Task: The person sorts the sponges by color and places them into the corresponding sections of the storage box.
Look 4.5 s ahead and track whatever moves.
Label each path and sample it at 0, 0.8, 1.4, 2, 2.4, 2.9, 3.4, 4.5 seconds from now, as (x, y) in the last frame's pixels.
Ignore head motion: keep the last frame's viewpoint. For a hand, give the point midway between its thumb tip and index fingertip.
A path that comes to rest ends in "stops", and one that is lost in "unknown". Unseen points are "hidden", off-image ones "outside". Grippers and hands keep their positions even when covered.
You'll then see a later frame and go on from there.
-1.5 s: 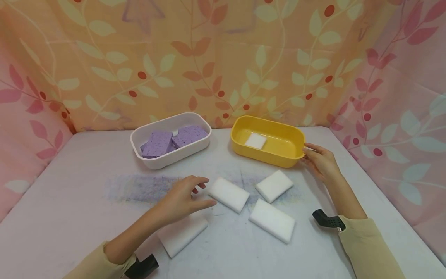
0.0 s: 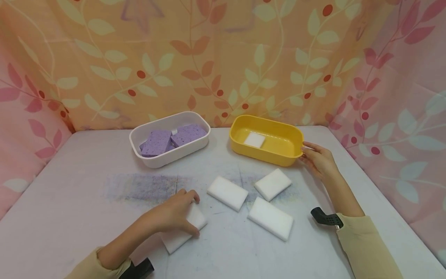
white sponge: (183, 229) (189, 214) (192, 207) (198, 199) (208, 188) (219, 169) (232, 153) (257, 138)
left hand: (198, 221) (200, 207) (202, 203) (207, 197) (216, 186) (227, 166) (236, 150) (262, 134)

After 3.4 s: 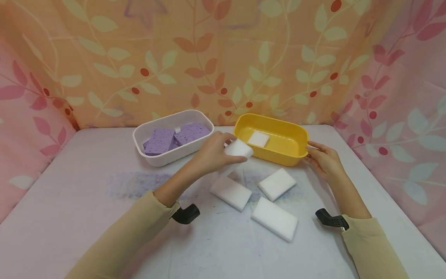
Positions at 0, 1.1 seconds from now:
white sponge: (236, 153) (261, 138)
left hand: (240, 150) (267, 133)

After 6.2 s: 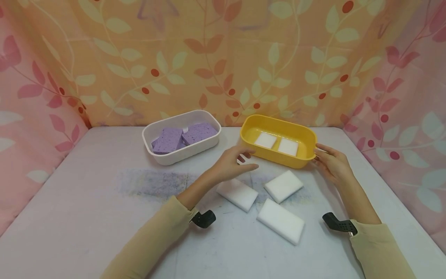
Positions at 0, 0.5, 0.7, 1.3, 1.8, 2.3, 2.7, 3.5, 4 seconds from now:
white sponge: (238, 194) (238, 194) (238, 194) (239, 194) (238, 194) (239, 192) (242, 189) (249, 175) (254, 160)
left hand: (255, 160) (247, 173) (245, 177) (240, 191) (238, 194) (239, 191) (241, 189) (249, 175) (255, 161)

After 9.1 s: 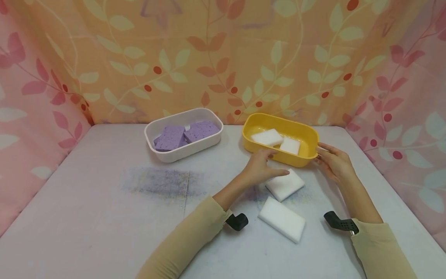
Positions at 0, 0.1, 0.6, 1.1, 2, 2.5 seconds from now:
white sponge: (286, 184) (286, 184) (286, 184) (287, 184) (288, 179) (296, 171)
left hand: (283, 163) (283, 164) (285, 176) (286, 186) (286, 180) (294, 173)

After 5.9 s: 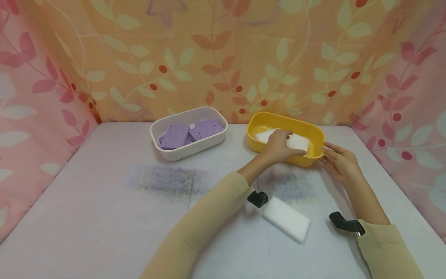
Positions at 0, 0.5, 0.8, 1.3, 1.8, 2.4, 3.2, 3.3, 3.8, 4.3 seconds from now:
white sponge: (286, 219) (286, 219) (286, 219) (286, 219) (286, 219) (286, 219) (288, 219) (288, 219) (290, 214) (291, 200)
left hand: (299, 143) (297, 149) (294, 153) (291, 165) (289, 180) (288, 203) (281, 217) (282, 218) (284, 213) (283, 198)

